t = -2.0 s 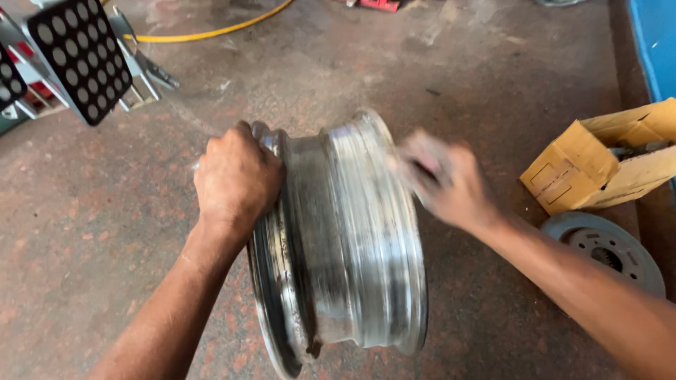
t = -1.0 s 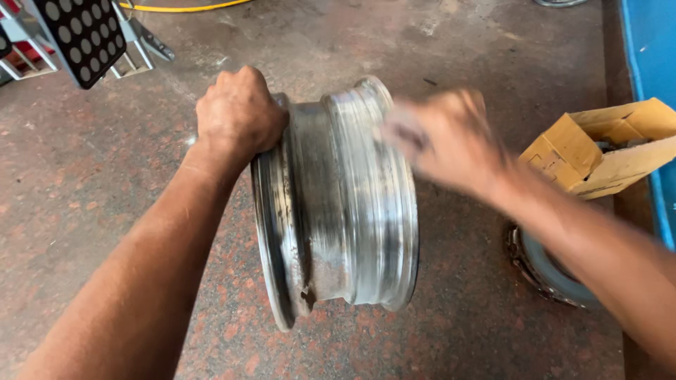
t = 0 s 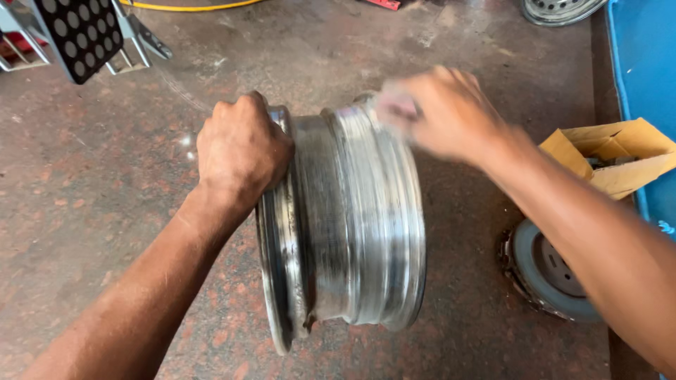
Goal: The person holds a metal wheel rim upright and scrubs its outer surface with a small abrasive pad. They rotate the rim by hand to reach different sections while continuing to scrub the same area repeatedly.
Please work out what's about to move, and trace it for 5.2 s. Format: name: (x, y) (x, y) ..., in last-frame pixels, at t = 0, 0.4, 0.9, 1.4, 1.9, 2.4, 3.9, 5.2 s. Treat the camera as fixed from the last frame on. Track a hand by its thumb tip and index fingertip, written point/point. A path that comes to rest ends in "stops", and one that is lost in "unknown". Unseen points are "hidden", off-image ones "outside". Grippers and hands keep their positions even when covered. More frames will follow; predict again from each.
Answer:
silver metal wheel rim: (340, 222) (341, 223) (340, 223) (340, 222) (338, 224) (337, 224) (328, 243) (319, 221)
small pinkish abrasive pad: (395, 107) (449, 120) (403, 122) (449, 119) (402, 163) (384, 119) (393, 107) (394, 164)
left hand: (269, 129)/(259, 132) (273, 126)/(258, 126) (269, 130)/(257, 123) (266, 133)/(255, 129) (271, 122)/(255, 126) (266, 130)/(258, 126) (265, 160)/(239, 122) (287, 126)/(272, 107)
right hand: (382, 125)/(390, 129) (457, 155)/(444, 140) (449, 153)/(397, 138) (474, 156)/(448, 132) (432, 159)/(379, 153) (422, 143)/(376, 128) (445, 147)/(397, 110) (439, 178)/(395, 164)

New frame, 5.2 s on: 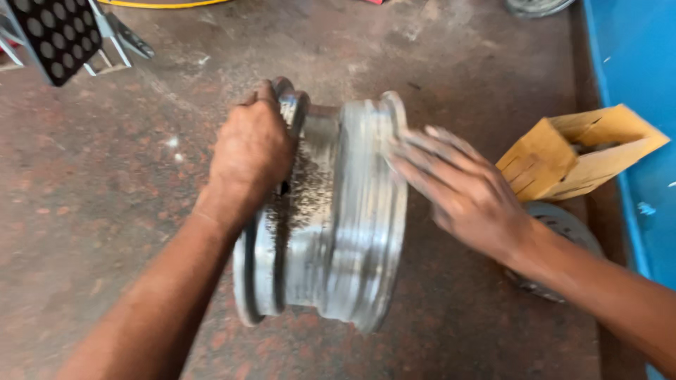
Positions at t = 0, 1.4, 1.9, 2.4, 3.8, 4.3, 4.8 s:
silver metal wheel rim: (320, 208) (316, 204) (321, 204) (324, 205) (326, 195) (338, 191) (339, 193)
small pinkish abrasive pad: (393, 150) (383, 156) (387, 98) (387, 161) (390, 127) (393, 126) (399, 126)
left hand: (289, 114)/(273, 96) (301, 95)/(277, 91) (284, 113)/(272, 97) (301, 103)/(281, 96) (299, 98)/(279, 90) (306, 85)/(278, 75) (297, 84)/(283, 75)
right hand: (436, 164)/(395, 149) (419, 176)/(386, 160) (425, 148)/(391, 109) (419, 159)/(380, 153) (426, 158)/(389, 146) (429, 148)/(384, 134) (428, 161)/(395, 132)

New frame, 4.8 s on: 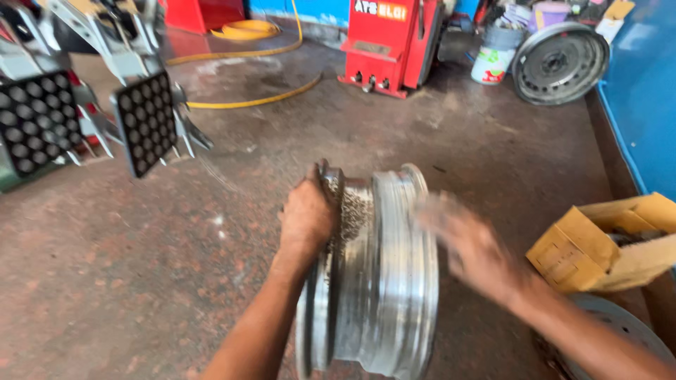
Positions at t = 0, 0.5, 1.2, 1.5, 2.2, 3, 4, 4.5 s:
silver metal wheel rim: (369, 272) (381, 272) (387, 273) (386, 272) (382, 272) (383, 268) (379, 270) (376, 267)
small pinkish abrasive pad: (423, 211) (430, 212) (433, 217) (426, 192) (426, 195) (434, 259) (435, 265) (429, 230)
left hand: (333, 178)/(320, 169) (335, 191)/(325, 166) (332, 202)/(316, 170) (331, 199)/(316, 171) (328, 202)/(320, 182) (330, 189)/(317, 175) (325, 191)/(316, 171) (321, 188)/(312, 182)
right hand: (453, 243)/(419, 218) (465, 231)/(419, 213) (464, 229)/(421, 210) (456, 228)/(417, 199) (469, 239)/(424, 214) (449, 262)/(417, 255) (447, 273)/(418, 262) (451, 251)/(416, 235)

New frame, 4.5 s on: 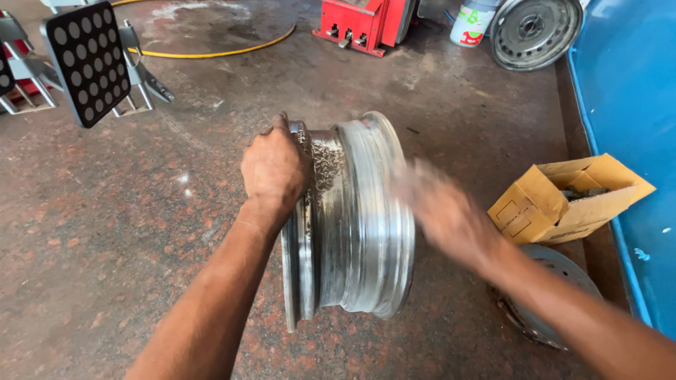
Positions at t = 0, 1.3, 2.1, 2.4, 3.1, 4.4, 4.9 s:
silver metal wheel rim: (348, 220) (348, 219) (343, 223) (344, 221) (344, 219) (342, 235) (345, 225)
small pinkish abrasive pad: (401, 182) (396, 191) (395, 166) (401, 194) (392, 163) (398, 165) (401, 155)
left hand: (293, 136)/(283, 130) (290, 148)/(277, 112) (290, 153)/(279, 126) (290, 157)/(276, 125) (292, 170)/(269, 124) (287, 156)/(269, 129) (286, 164)/(276, 142)
right hand: (422, 203)/(388, 187) (422, 193)/(384, 175) (428, 191)/(389, 173) (419, 196)/(380, 186) (417, 182)/(383, 164) (424, 199)/(384, 171) (430, 174)/(389, 154)

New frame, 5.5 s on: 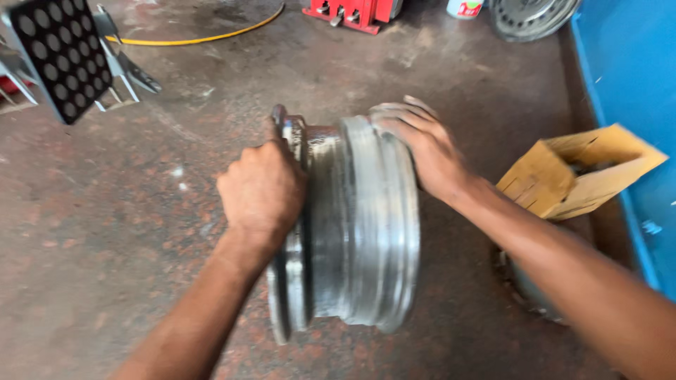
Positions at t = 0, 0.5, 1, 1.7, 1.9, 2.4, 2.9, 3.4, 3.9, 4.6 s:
silver metal wheel rim: (343, 224) (346, 219) (344, 216) (339, 218) (341, 212) (349, 212) (346, 214) (348, 203) (345, 210) (347, 216)
small pinkish abrasive pad: (380, 120) (401, 191) (390, 140) (435, 193) (428, 192) (469, 198) (444, 202) (399, 187) (371, 179) (361, 112)
left hand: (287, 154)/(272, 121) (284, 152)/(267, 107) (283, 153)/(270, 117) (281, 137)/(266, 118) (279, 135)/(268, 118) (285, 132)/(273, 117) (282, 134)/(274, 119) (285, 133)/(269, 120) (288, 143)/(257, 111) (290, 150)/(251, 112)
right hand: (402, 144)/(378, 127) (416, 198)/(388, 193) (422, 161)/(388, 150) (420, 189)/(422, 186) (407, 192)/(420, 189) (457, 196)/(470, 211) (416, 175)/(433, 191) (392, 199)/(410, 206) (346, 188)/(366, 180) (351, 121)/(365, 121)

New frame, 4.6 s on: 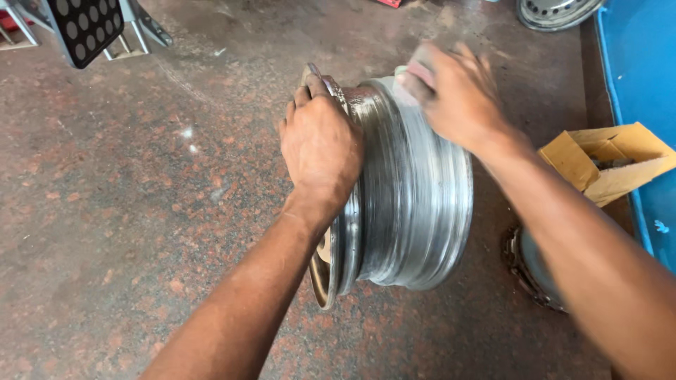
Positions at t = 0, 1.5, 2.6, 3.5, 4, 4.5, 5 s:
small pinkish abrasive pad: (414, 80) (406, 164) (410, 171) (411, 173) (402, 132) (417, 189) (406, 128)
left hand: (338, 110)/(303, 65) (334, 106)/(312, 74) (344, 98)/(317, 57) (338, 98)/(321, 60) stops
right hand: (402, 89)/(416, 90) (426, 178)/(398, 162) (422, 177)/(398, 163) (422, 182)/(407, 165) (426, 164)/(405, 151) (431, 203)/(414, 183) (431, 157)/(402, 139)

